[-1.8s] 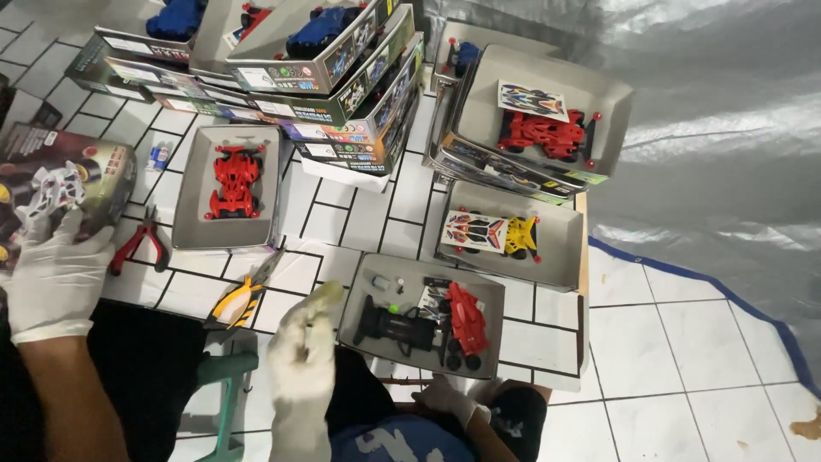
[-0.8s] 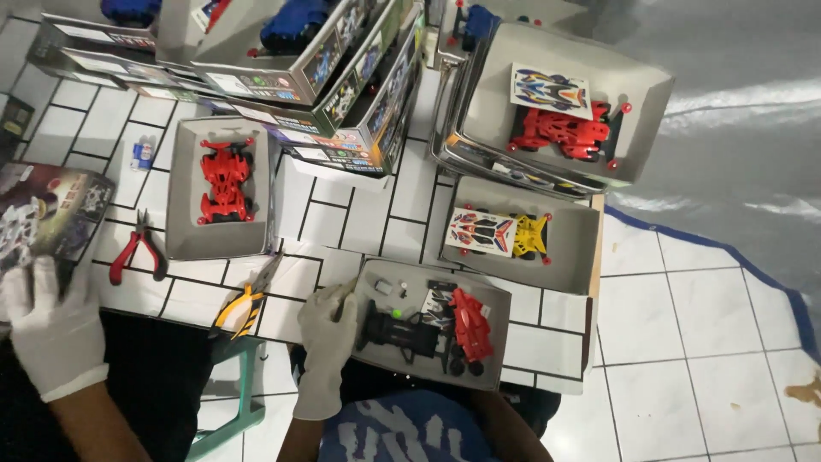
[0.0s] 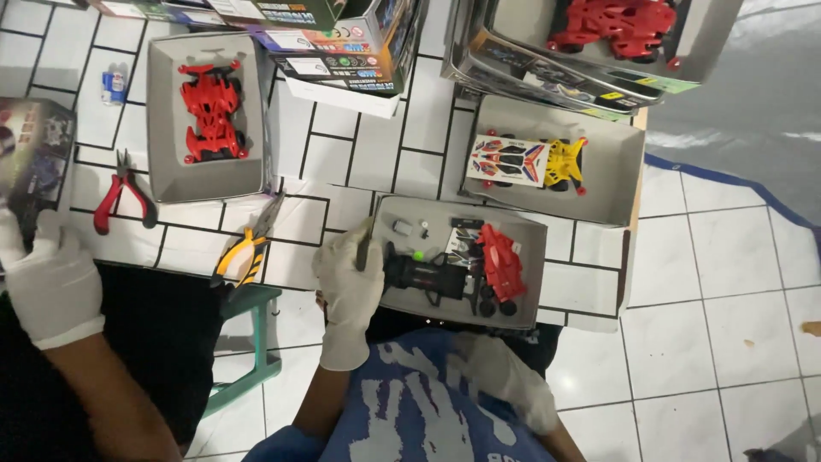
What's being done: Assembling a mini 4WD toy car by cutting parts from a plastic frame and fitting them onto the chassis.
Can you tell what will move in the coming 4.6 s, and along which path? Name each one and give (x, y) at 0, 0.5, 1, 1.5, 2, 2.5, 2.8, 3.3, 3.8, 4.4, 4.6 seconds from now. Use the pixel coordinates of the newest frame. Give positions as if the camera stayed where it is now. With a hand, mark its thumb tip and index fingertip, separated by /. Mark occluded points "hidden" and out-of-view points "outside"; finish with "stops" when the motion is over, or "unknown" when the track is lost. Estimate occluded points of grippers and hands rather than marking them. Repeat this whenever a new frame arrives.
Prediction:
red car body shell: (502, 263) (491, 256) (505, 241) stops
small black wheel with tire: hidden hidden hidden (479, 249) (468, 284) (462, 295) (466, 300) (470, 303) (475, 302) (472, 297) (471, 295)
left hand: (375, 242)/(366, 227) (440, 269)/(433, 255) (469, 256)/(461, 252) (463, 252)/(469, 245) (465, 287)/(471, 269) (465, 311)/(465, 276) (471, 317)/(467, 273) (478, 283)/(458, 319) (480, 306)/(468, 282) (472, 300)/(471, 279) (471, 301)/(470, 279)
right hand: (443, 376)/(429, 354) (483, 279)/(497, 243) (488, 267)/(488, 247) (499, 258)/(494, 243) (472, 295)/(478, 279) (465, 300)/(471, 287) (468, 302)/(468, 288) (478, 307)/(460, 288) (485, 304)/(464, 287) (488, 301)/(466, 286) (484, 297)/(464, 284)

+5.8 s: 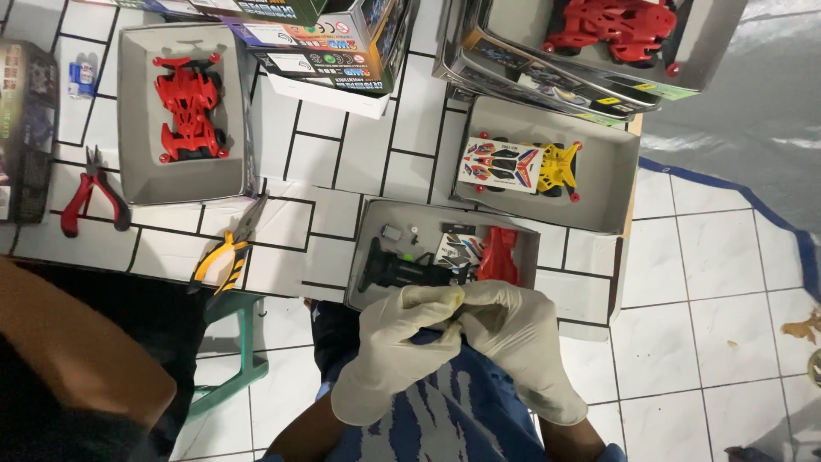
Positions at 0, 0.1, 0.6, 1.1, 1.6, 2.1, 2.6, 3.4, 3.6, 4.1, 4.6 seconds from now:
small black wheel with tire: (455, 316) (453, 315) (450, 312) (456, 311) (453, 311) (443, 322) (425, 306) (460, 299) (461, 304) (451, 298) (446, 308)
left hand: (454, 311)/(452, 305) (455, 314)/(451, 307) (454, 316)/(450, 298) (464, 315)/(460, 291) (463, 324)/(457, 295) (455, 336)/(443, 300) (397, 290)/(411, 284) (448, 315)/(445, 276) (452, 314)/(448, 289) (454, 319)/(455, 291) (444, 316)/(453, 288)
right hand: (465, 314)/(451, 297) (465, 313)/(441, 298) (466, 321)/(454, 302) (474, 316)/(457, 300) (470, 319)/(459, 300) (461, 330)/(451, 305) (463, 308)/(466, 298) (452, 313)/(463, 287) (450, 315)/(465, 290) (446, 321)/(452, 297) (453, 319)/(461, 298)

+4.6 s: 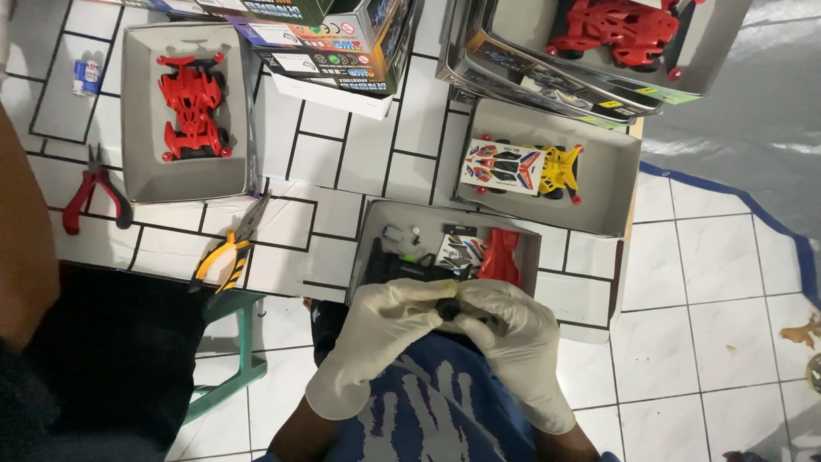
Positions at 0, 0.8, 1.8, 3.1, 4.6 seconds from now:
small black wheel with tire: (448, 309) (470, 307) (451, 303) (452, 272) (454, 317)
left hand: (446, 317)/(454, 289) (466, 325)/(445, 285) (442, 314)/(436, 303) (438, 275)/(442, 259) (464, 311)/(445, 316)
right hand: (455, 320)/(463, 300) (470, 312)/(476, 300) (454, 307)/(462, 310) (449, 280)/(458, 280) (457, 323)/(461, 310)

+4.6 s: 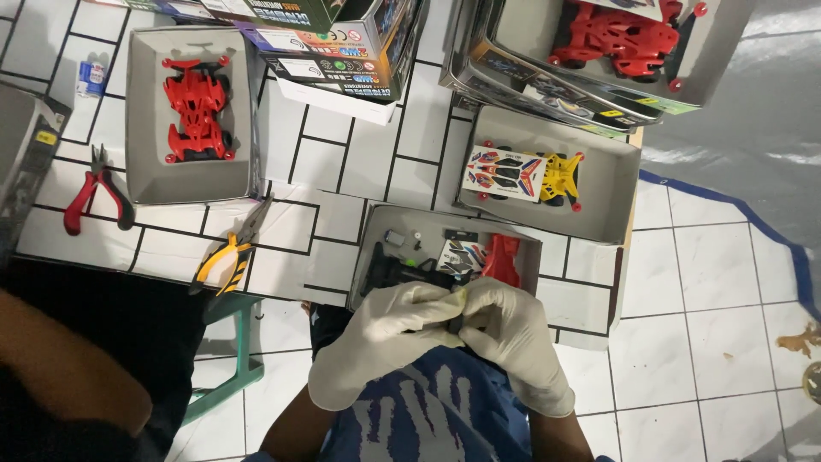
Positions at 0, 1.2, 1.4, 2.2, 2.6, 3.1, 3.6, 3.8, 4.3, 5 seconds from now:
small black wheel with tire: (455, 322) (457, 325) (459, 322) (444, 297) (444, 304) (456, 306) (449, 305) (442, 295) (455, 288) (463, 331)
left hand: (466, 317)/(446, 321) (458, 343)/(467, 316) (457, 341)/(467, 310) (461, 312)/(445, 275) (453, 318)/(437, 312) (450, 301)/(441, 281) (441, 303)/(438, 293) (439, 298)/(432, 293) (451, 310)/(449, 284) (463, 347)/(467, 311)
right hand: (459, 329)/(463, 316) (454, 334)/(466, 315) (460, 328)/(462, 313) (449, 316)/(454, 292) (446, 318)/(456, 297) (456, 311)/(467, 301) (444, 316)/(452, 313) (439, 315)/(451, 309) (467, 290)/(469, 286) (460, 327)/(475, 322)

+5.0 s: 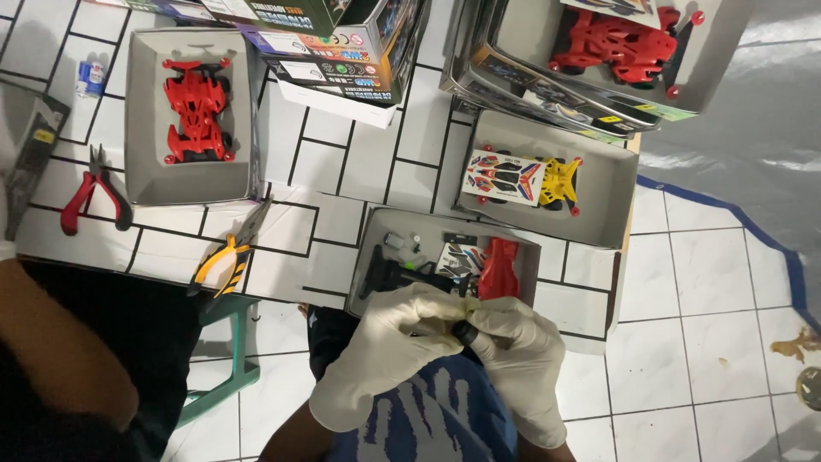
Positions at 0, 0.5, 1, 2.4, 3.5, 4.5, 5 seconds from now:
small black wheel with tire: (463, 332) (429, 268) (422, 261) (448, 236) stops
small black wheel with tire: hidden (474, 309) (474, 309) (467, 304) (475, 316) (434, 265) (439, 254)
left hand: (463, 349)/(468, 313) (436, 284)/(433, 253) (432, 262)/(415, 245) (475, 325)/(463, 310) (494, 334)/(483, 296) (448, 275)/(448, 252) (452, 268)/(442, 237)
right hand: (460, 329)/(475, 324) (484, 281)/(491, 269) (469, 274)/(458, 264) (472, 324)/(478, 298) (481, 317)/(488, 316) (502, 294)/(503, 289) (477, 324)/(473, 314)

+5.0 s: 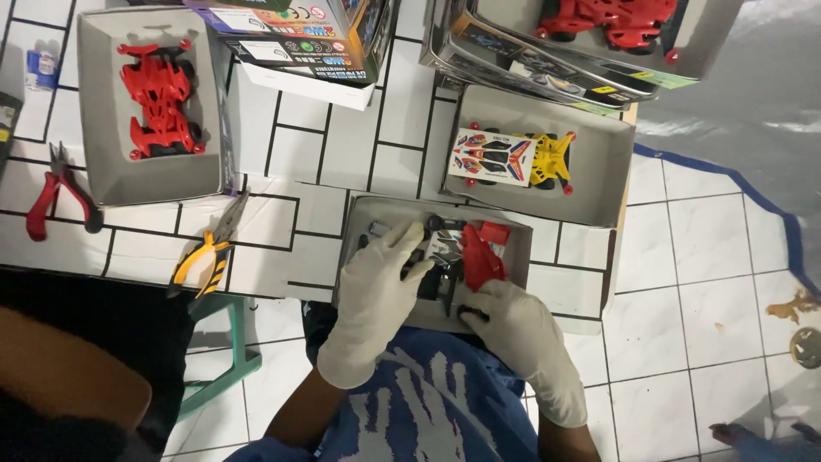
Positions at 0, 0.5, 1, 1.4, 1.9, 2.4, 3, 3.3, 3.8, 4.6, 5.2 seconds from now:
small black wheel with tire: (467, 312) (476, 286) (443, 280) (442, 287) (448, 292) (443, 283) (424, 253) (438, 252) (430, 249) stops
small black wheel with tire: hidden hidden hidden hidden hidden hidden hidden (493, 310) (490, 307) (450, 274) (455, 284)
left hand: (436, 258)/(424, 226) (441, 291)/(435, 267) (440, 292)/(446, 258) (449, 296)/(448, 268) (468, 304)/(461, 285) (458, 291)/(459, 262) (430, 264)/(424, 232) (440, 268)/(438, 224) (420, 279)/(411, 251) (456, 280)/(464, 263) (469, 293)/(469, 280)
right hand: (466, 312)/(462, 302) (463, 295)/(482, 287) (451, 285)/(459, 275) (437, 290)/(450, 276) (455, 300)/(465, 298) (451, 277)/(454, 279) (475, 288)/(463, 270) (493, 312)/(499, 313) (491, 312)/(482, 300) (457, 283)/(457, 280) (447, 291)/(452, 285)

